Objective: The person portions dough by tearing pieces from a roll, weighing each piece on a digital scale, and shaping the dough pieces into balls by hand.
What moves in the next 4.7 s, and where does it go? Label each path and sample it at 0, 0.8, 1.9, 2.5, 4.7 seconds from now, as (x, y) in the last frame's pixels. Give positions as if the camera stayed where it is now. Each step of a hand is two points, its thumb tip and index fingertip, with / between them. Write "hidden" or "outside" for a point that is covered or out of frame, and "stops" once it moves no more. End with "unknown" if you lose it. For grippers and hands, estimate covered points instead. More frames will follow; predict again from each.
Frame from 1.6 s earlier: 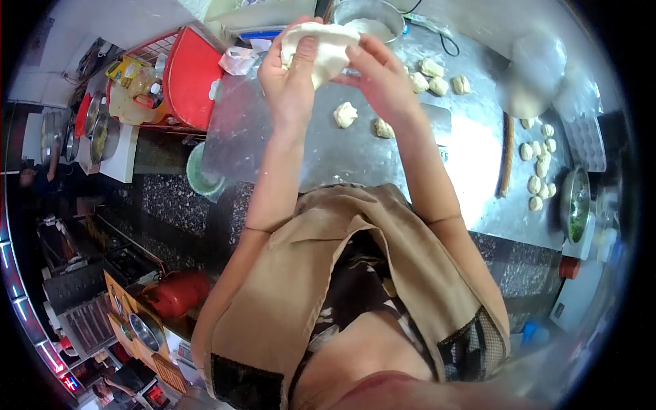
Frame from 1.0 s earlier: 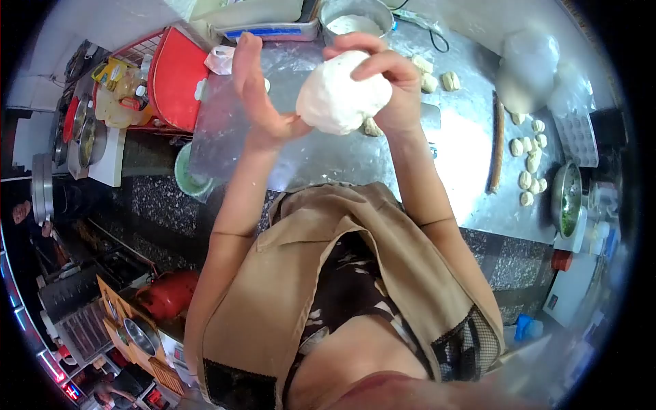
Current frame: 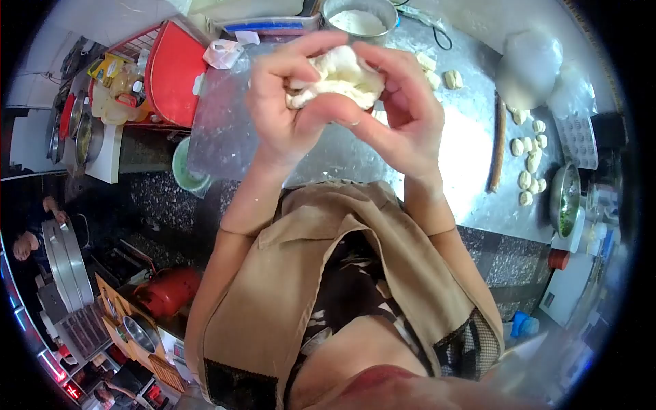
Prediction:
white dough piece: (336, 80) (334, 99) (389, 61) (363, 67) (272, 60)
left hand: (355, 120)/(310, 56) (391, 131)/(386, 66) (405, 51)/outside (350, 32)/outside unknown
right hand: (345, 109)/(361, 46) (350, 99)/(347, 83) (419, 34)/(381, 16) (393, 41)/(360, 19) unknown

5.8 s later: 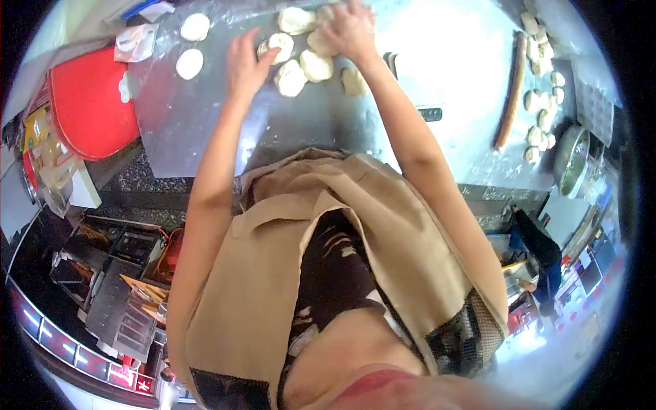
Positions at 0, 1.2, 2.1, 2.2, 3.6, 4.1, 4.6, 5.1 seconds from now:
white dough piece: (290, 78) (296, 298) outside outside (245, 344) outside (304, 407) (314, 365)
cluster of dough lumps: (323, 41) hidden (291, 382) stops
left hand: (284, 54)/(268, 34) (270, 360)/(277, 339) unknown
right hand: (327, 26)/(331, 9) (399, 283)/(309, 241) outside outside (300, 289)/(284, 261) (323, 354)/(326, 317) (331, 367)/(347, 380) (347, 338)/(348, 335)

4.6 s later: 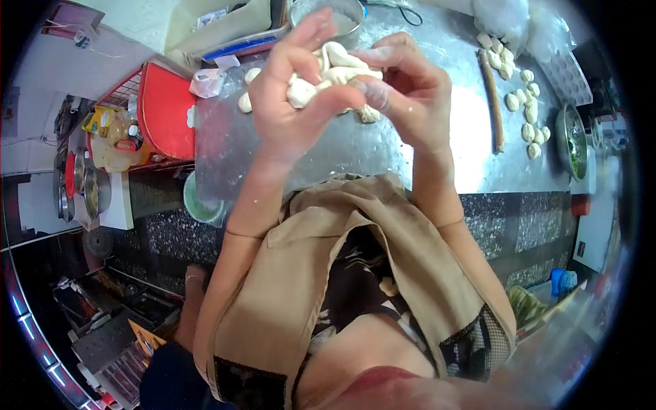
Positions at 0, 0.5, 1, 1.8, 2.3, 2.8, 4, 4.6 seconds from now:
white dough piece: (330, 74) (343, 88) (334, 70) (327, 105) (253, 128) (240, 125) (250, 124) (250, 124)
white dough piece: (310, 92) (310, 92) (310, 92) (310, 92) (310, 92) (310, 92) (325, 57) (319, 76)
left hand: (356, 101)/(311, 68) (380, 104)/(366, 43) (261, 32)/(303, 52) (333, 83)/(332, 63) (258, 123)/(243, 103) (233, 189)/(227, 183) (291, 49)/(307, 39) (266, 47)/(316, 44)
right hand: (354, 90)/(359, 54) (359, 72)/(355, 57) (326, 99)/(341, 50) (347, 77)/(316, 74) (273, 113)/(264, 114) (236, 130)/(234, 123) (349, 44)/(346, 46) (352, 32)/(328, 60)

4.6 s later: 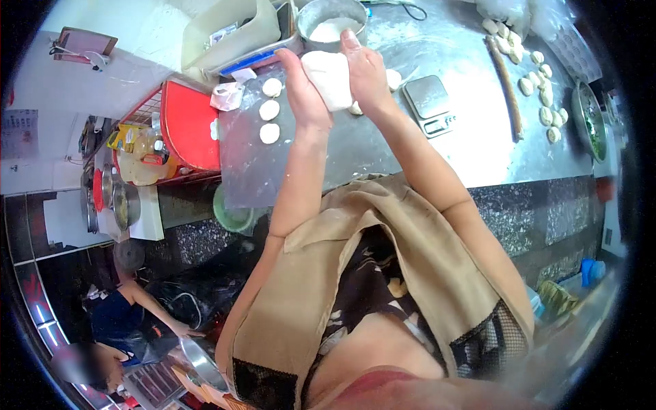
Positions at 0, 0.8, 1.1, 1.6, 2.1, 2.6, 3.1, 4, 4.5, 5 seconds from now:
white dough piece: (328, 79) (330, 70) (328, 74) (347, 71) (354, 83) (346, 88) (354, 73) (377, 92) (312, 131) (268, 157)
left hand: (271, 57)/(317, 49) (336, 65)/(321, 43) (346, 64)/(335, 39) (291, 61)/(335, 47) (394, 121)/(372, 33) (338, 54)/(356, 71) (329, 54)/(350, 58) (367, 77)/(347, 39) (296, 124)/(288, 105) (254, 215)/(252, 213)
right hand: (347, 33)/(331, 62) (344, 67)/(335, 49) (358, 72)/(341, 51) (352, 95)/(360, 47) (370, 91)/(368, 85) (370, 71)/(361, 60) (355, 88)/(364, 58) (376, 71)/(342, 69) (305, 112)/(293, 114) (263, 163)/(259, 156)

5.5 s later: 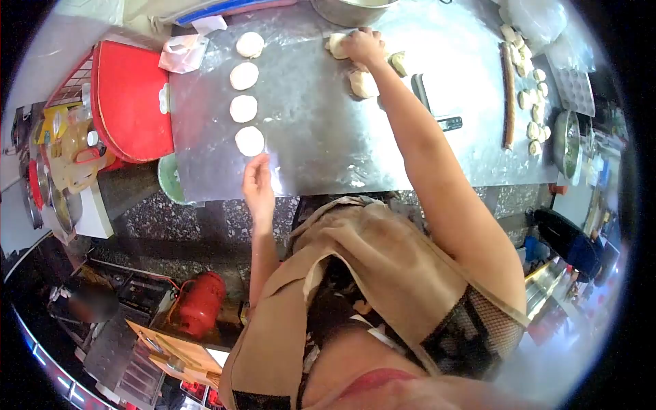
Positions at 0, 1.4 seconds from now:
white dough piece: (341, 45) (449, 103)
left hand: (263, 164)/(261, 155) (477, 120)/(442, 93)
right hand: (346, 42)/(353, 36) (502, 95)/(464, 76)

